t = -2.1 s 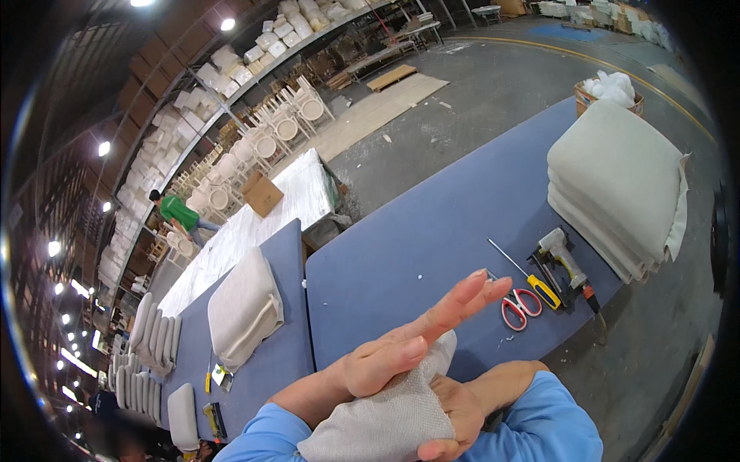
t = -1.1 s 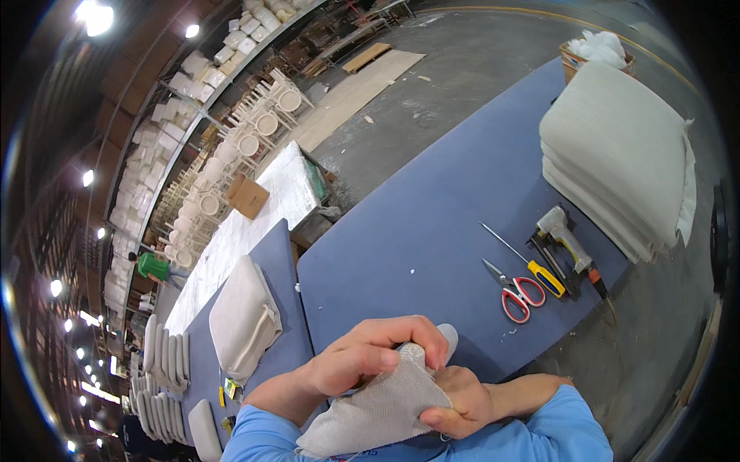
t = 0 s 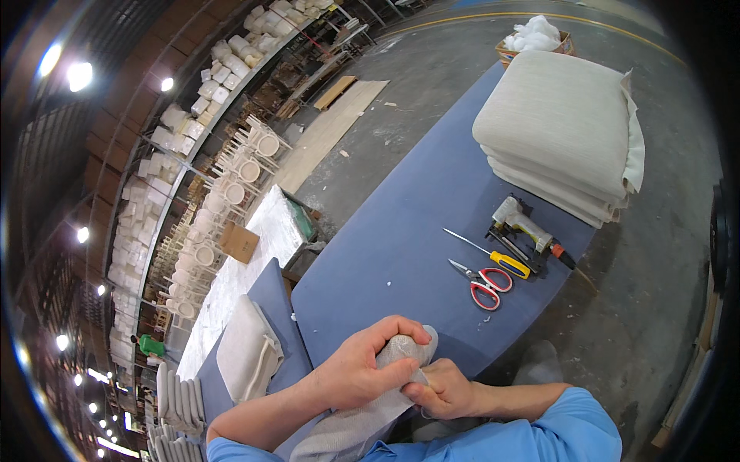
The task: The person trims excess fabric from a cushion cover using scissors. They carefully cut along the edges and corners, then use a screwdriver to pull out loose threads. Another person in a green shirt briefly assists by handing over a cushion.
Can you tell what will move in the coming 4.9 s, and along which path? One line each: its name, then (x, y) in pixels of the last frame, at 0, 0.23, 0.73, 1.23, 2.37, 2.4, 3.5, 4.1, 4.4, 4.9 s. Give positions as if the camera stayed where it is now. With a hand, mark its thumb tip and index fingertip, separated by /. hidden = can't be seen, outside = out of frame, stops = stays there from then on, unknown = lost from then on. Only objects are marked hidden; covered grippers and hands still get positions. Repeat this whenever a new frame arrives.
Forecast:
light gray fabric-covered cushion: (372, 409) (372, 414) (379, 427) (390, 404) outside outside (375, 373) (374, 378) (361, 375) (336, 367)
left hand: (414, 365)/(423, 343) (419, 365)/(423, 335) (434, 369)/(420, 327) (402, 408)/(397, 359) (301, 447)/(293, 435) (303, 446)/(294, 434) (430, 322)/(457, 300) (427, 292)/(455, 285) (421, 299)/(449, 290) (399, 301)/(440, 297)
right hand: (405, 391)/(413, 400) (404, 394)/(404, 397) (412, 395)/(412, 396) (388, 434)/(393, 428) (352, 425)/(358, 388) (355, 423)/(362, 387) (415, 373)/(413, 396) (422, 273)/(424, 368) (368, 340)/(385, 387) (344, 310)/(342, 369)

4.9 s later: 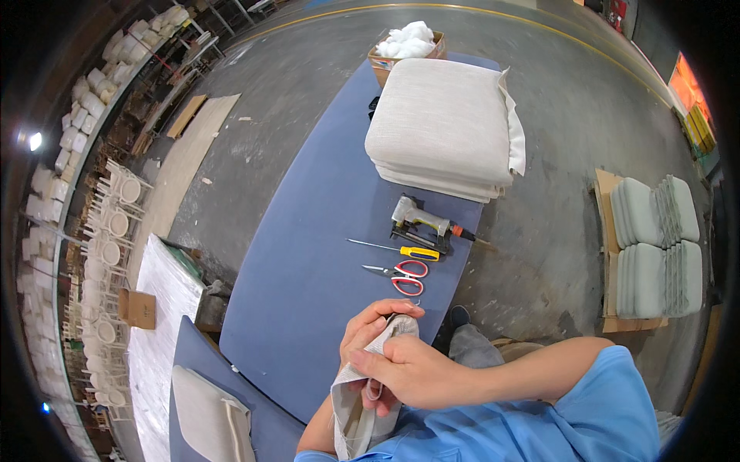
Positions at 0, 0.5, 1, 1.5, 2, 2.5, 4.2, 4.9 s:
light gray fabric-covered cushion: (363, 398) (374, 378) (385, 382) (388, 376) (389, 371) (401, 367) hidden (399, 367)
red and white handled scissors: (399, 275) (399, 275) (391, 274) (399, 287) (474, 335) (477, 353) (464, 361) (465, 367)
left hand: (379, 326)/(406, 309) (364, 325)/(400, 313) (379, 337)/(368, 294) (386, 329)/(380, 308) (373, 326)/(375, 325) (384, 324)/(385, 324) unknown
right hand: (350, 354)/(367, 398) (377, 411)/(380, 422) (405, 288)/(404, 278) (411, 301)/(405, 276) (497, 312)/(460, 369) (490, 328)/(457, 385) (473, 346)/(445, 389) (464, 362)/(447, 390)

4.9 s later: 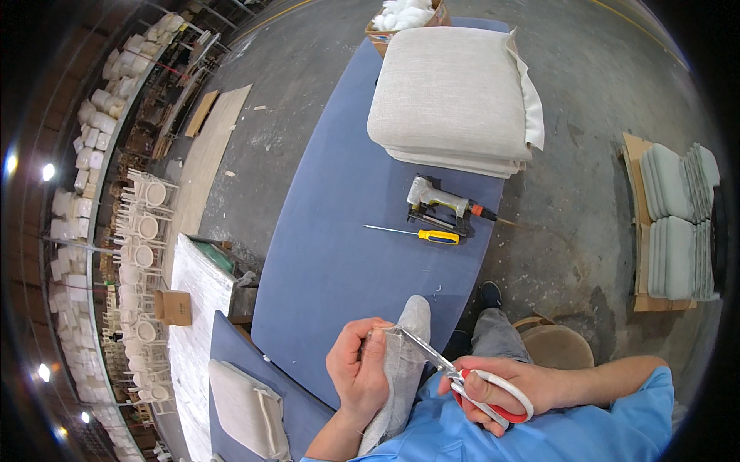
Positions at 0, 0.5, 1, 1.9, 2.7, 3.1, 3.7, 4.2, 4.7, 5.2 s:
light gray fabric-covered cushion: (400, 372) (395, 374) (388, 374) (378, 392) (385, 389) (393, 368) (378, 383) (395, 369) (345, 377) (368, 364)
red and white handled scissors: (462, 379) (467, 377) (451, 275) (416, 257) stops
left hand: (377, 332)/(385, 329) (370, 329)/(380, 323) (362, 324)/(375, 316) (389, 295)/(418, 290) (383, 368)/(364, 353) (393, 386)/(394, 382) (408, 287)/(443, 326) (414, 278)/(448, 279) (352, 306)/(410, 245) (394, 282)/(443, 281)
right hand: (459, 376)/(446, 398) (466, 379)/(449, 393) (447, 292)/(457, 272) (378, 349)/(411, 364) (391, 322)/(411, 357) (377, 311)/(399, 376) (366, 363)/(397, 391) (376, 384)/(413, 392) (383, 400)/(367, 390) (343, 380)/(358, 389)

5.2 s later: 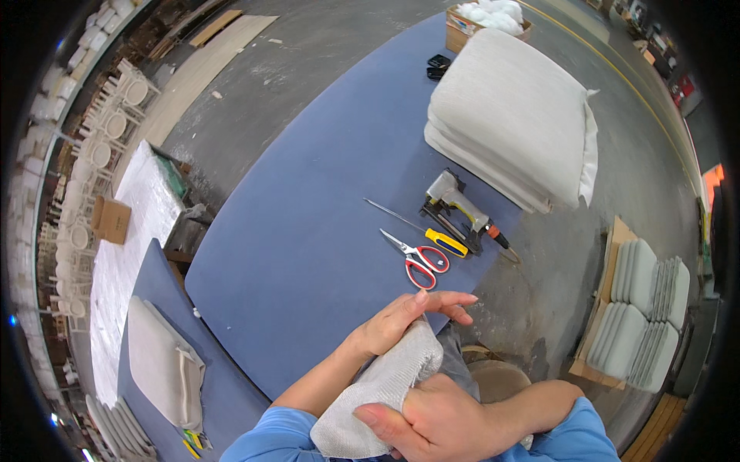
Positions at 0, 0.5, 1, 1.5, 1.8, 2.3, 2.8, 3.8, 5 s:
light gray fabric-covered cushion: (377, 390) (369, 404) (363, 403) (369, 409) (371, 411) (374, 424) (376, 420) (369, 416) (349, 425)
left hand: (427, 290)/(469, 301) (448, 314)/(498, 291) (392, 359)/(404, 346) (398, 370)/(413, 360) (400, 377)/(416, 366) (419, 399)/(419, 388) (396, 333)/(426, 349) (386, 338)/(402, 357) (408, 372)/(396, 377)
right hand: (361, 419)/(366, 424) (355, 429)/(346, 416) (364, 418)/(353, 411) (369, 429)/(362, 427) (372, 434)/(354, 423) (386, 438)/(362, 428) (387, 443)/(358, 429) (373, 437)/(347, 427) (351, 436)/(342, 432)

